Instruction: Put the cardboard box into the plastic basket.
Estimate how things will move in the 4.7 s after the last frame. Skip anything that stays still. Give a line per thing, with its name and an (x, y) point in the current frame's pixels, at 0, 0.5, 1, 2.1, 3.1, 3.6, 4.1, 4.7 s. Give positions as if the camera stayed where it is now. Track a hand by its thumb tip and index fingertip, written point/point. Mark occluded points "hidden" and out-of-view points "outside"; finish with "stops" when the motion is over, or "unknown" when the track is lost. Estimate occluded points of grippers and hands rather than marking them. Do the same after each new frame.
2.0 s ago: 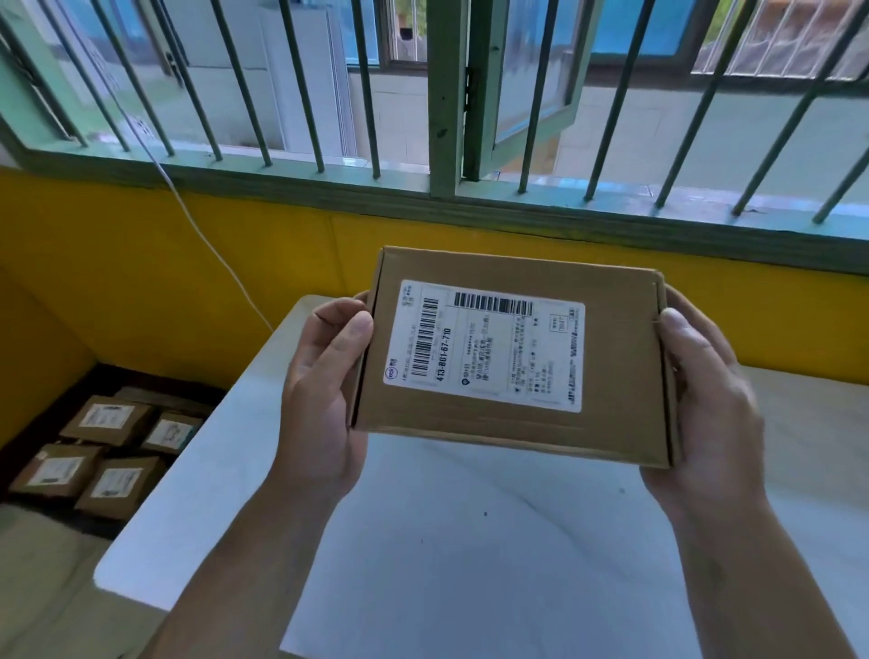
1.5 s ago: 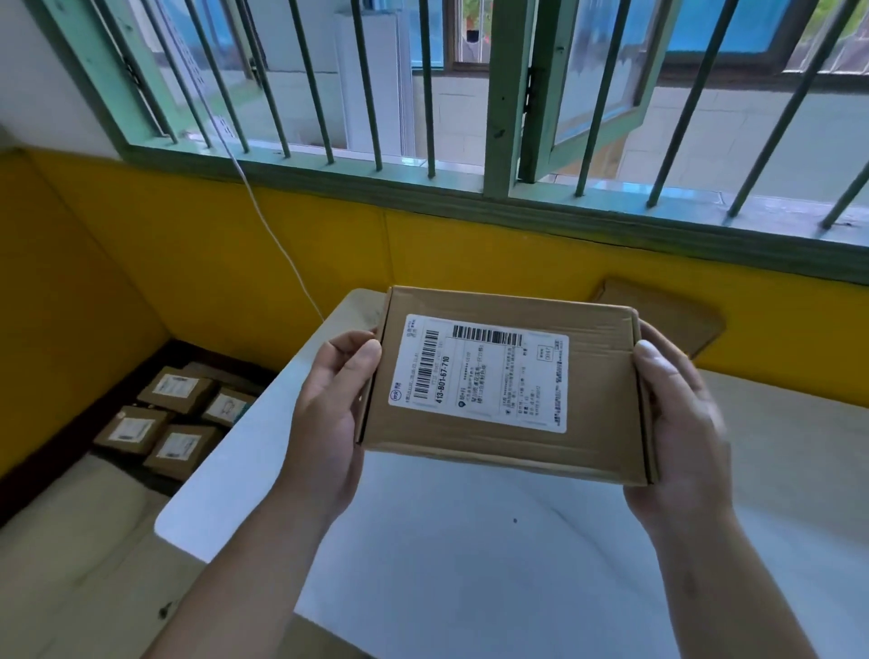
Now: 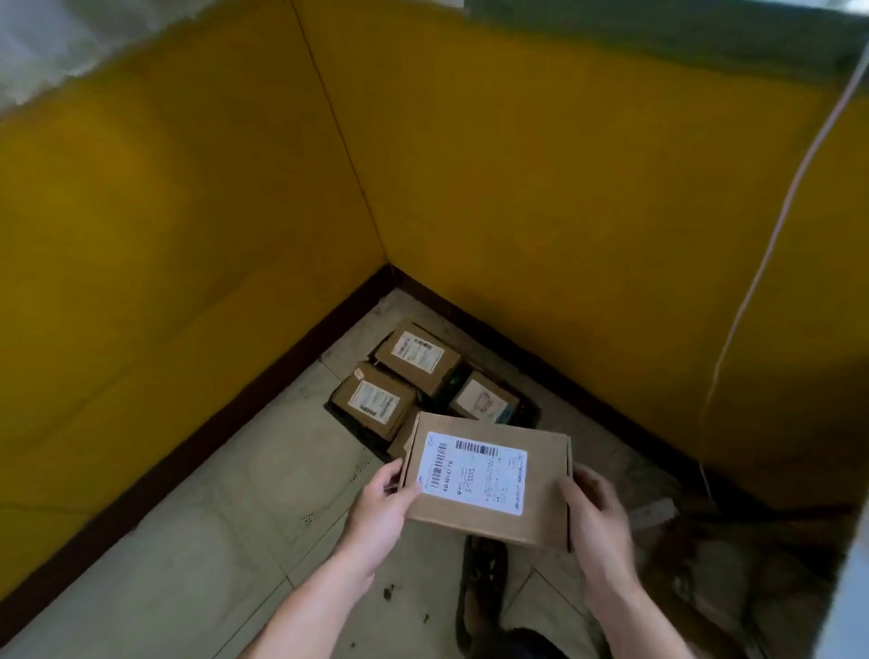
cardboard box with white shipping label: (486, 477) (479, 408) (474, 399) (472, 389) stops
left hand: (421, 478)/(407, 453) (444, 398)/(451, 391) (440, 388)/(446, 385) (618, 465)/(640, 469) unknown
right hand: (567, 472)/(572, 459) (516, 412)/(518, 399) (498, 414)/(498, 407) (714, 608)/(737, 589) unknown

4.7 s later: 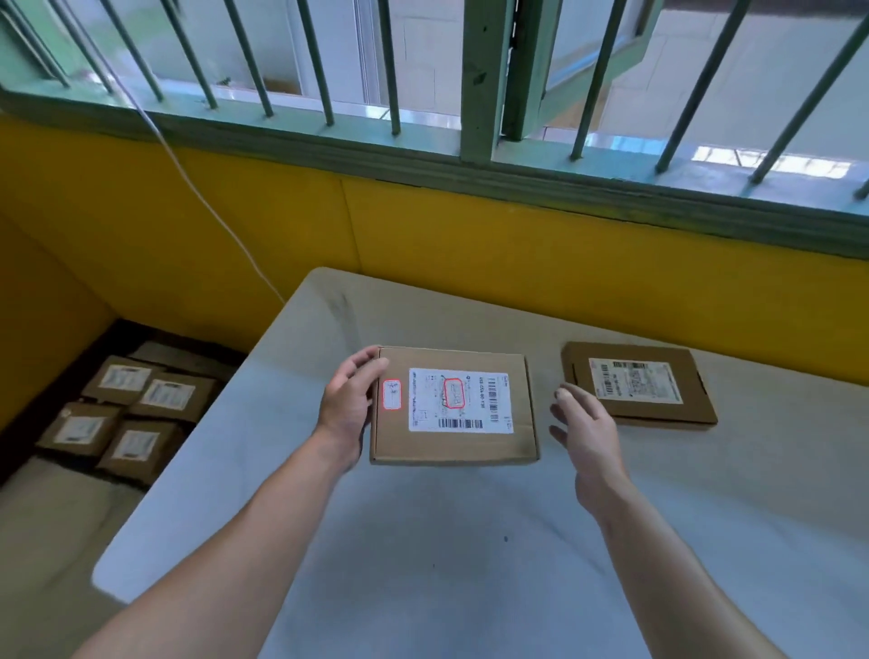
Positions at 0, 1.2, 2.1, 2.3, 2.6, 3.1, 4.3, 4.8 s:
cardboard box with red-marked label and red sticker: (454, 405) (470, 420) outside outside outside outside (96, 371) (81, 372)
left hand: (386, 363)/(383, 352) (304, 364)/(363, 364) outside outside outside outside (75, 375)/(87, 376) (40, 360)/(55, 358)
right hand: (559, 391)/(556, 384) (643, 364)/(576, 353) (8, 439)/(26, 446) outside/(14, 419) (29, 356)/(38, 368) (29, 356)/(43, 355) (113, 387)/(120, 389) (81, 379)/(100, 374)

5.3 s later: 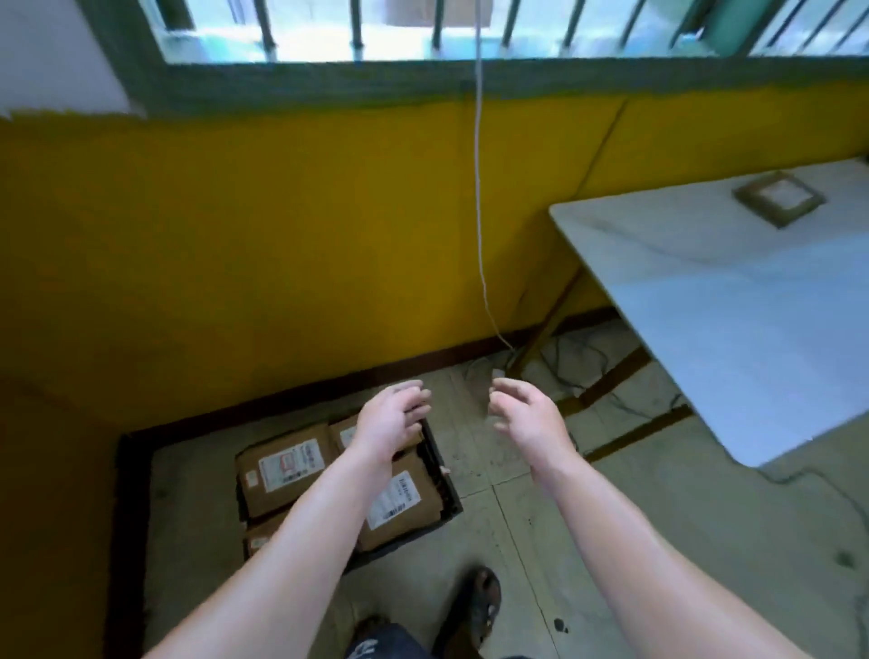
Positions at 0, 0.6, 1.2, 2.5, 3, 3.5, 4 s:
cardboard box with white shipping label: (779, 197) (779, 197) (779, 197) (784, 194) (798, 180) outside outside
left hand: (414, 389)/(424, 383) (857, 370)/(854, 363) outside (801, 199)/(791, 201) (811, 194)/(795, 184) outside outside
right hand: (494, 389)/(490, 375) outside outside (829, 187)/(808, 187) (848, 177)/(836, 173) outside outside

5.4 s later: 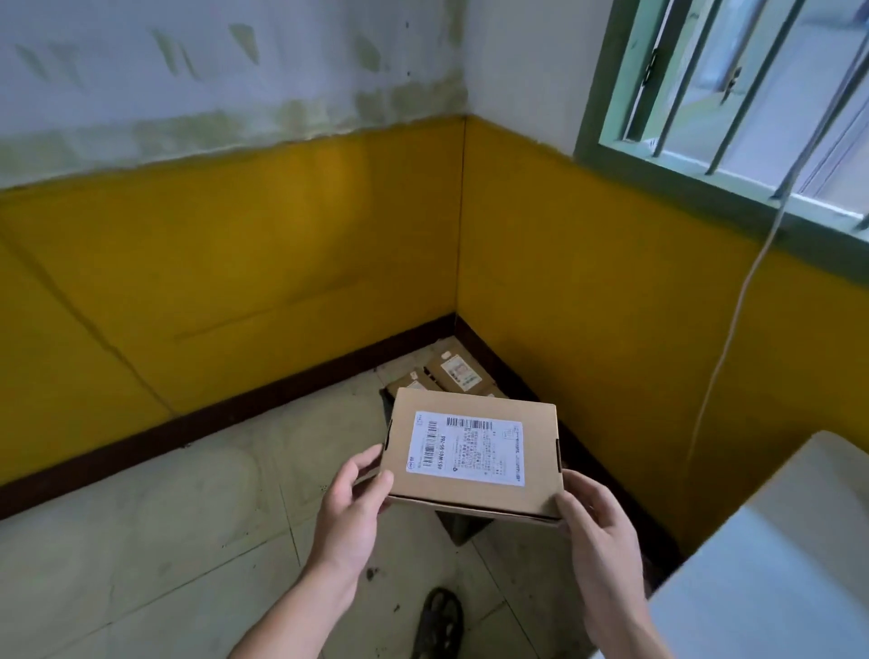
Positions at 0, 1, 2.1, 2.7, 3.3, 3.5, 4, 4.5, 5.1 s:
cardboard box with white shipping label: (472, 452) (442, 396) (457, 445) (450, 450) stops
cardboard box with white label and tilted corner sticker: (409, 383) (409, 383) (417, 397) stops
left hand: (389, 472)/(388, 448) (409, 381)/(415, 375) (417, 419)/(442, 395) (419, 413)/(443, 405) (423, 405)/(448, 396) (461, 382)/(480, 365) (464, 389)/(479, 385) (463, 393)/(481, 389) (474, 396)/(485, 388)
right hand: (556, 489)/(557, 471) (451, 408)/(462, 411) (439, 437)/(471, 431) (430, 437)/(466, 428) (439, 430)/(467, 419) (472, 403)/(501, 397) (487, 408)/(517, 417) (490, 400)/(501, 417) (487, 406)/(506, 414)

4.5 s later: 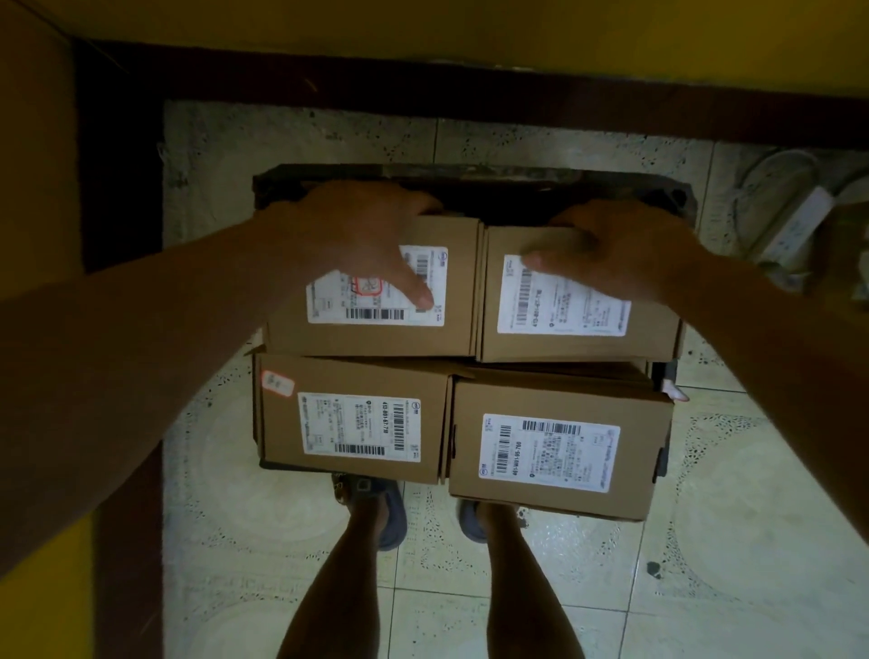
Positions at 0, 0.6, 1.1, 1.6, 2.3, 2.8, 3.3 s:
left hand: (429, 299)/(427, 216) (459, 275)/(446, 212) (436, 400)/(423, 314) (434, 381)/(406, 300) (432, 355)/(417, 287) (468, 435)/(446, 374) (481, 432)/(463, 375)
right hand: (525, 255)/(542, 235) (511, 261)/(546, 218) (503, 390)/(534, 315) (512, 382)/(540, 323) (512, 355)/(530, 301) (500, 415)/(513, 358) (497, 405)/(513, 354)

